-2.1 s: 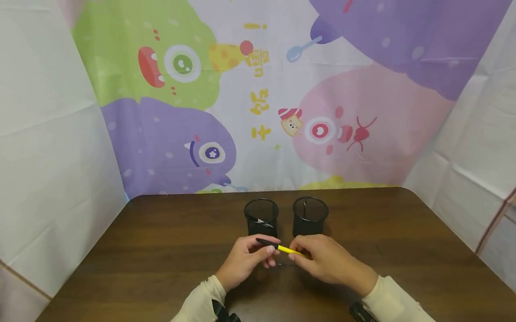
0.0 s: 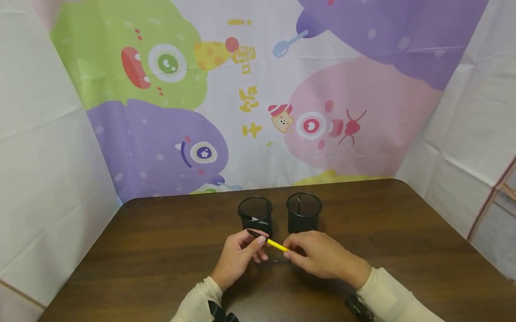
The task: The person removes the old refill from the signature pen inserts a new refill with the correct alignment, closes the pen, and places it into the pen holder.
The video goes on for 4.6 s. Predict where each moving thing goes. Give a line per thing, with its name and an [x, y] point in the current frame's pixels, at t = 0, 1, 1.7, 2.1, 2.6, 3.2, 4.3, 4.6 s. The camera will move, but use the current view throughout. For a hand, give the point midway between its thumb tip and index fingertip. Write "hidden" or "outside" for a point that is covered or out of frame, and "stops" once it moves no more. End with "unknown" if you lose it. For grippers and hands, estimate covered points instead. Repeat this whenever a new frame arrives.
yellow and black pen: [271, 242] [268, 242] [265, 241] [263, 239] [255, 232] [251, 222] [242, 207] [241, 206]
left hand: [263, 233] [261, 231] [258, 229] [255, 227] [247, 220] [242, 211] [233, 199] [232, 198]

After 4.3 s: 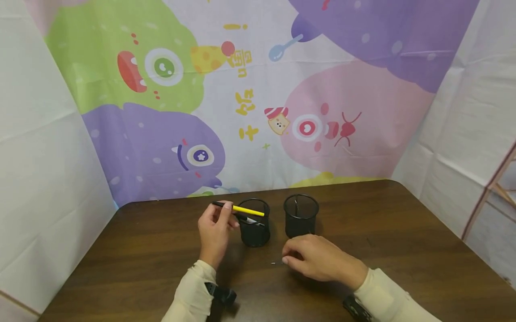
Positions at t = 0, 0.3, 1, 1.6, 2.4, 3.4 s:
yellow and black pen: [239, 209] [238, 208] [248, 214] [248, 218] [253, 222] [252, 221]
left hand: [230, 202] [229, 200] [242, 205] [243, 206] [241, 207] [235, 207]

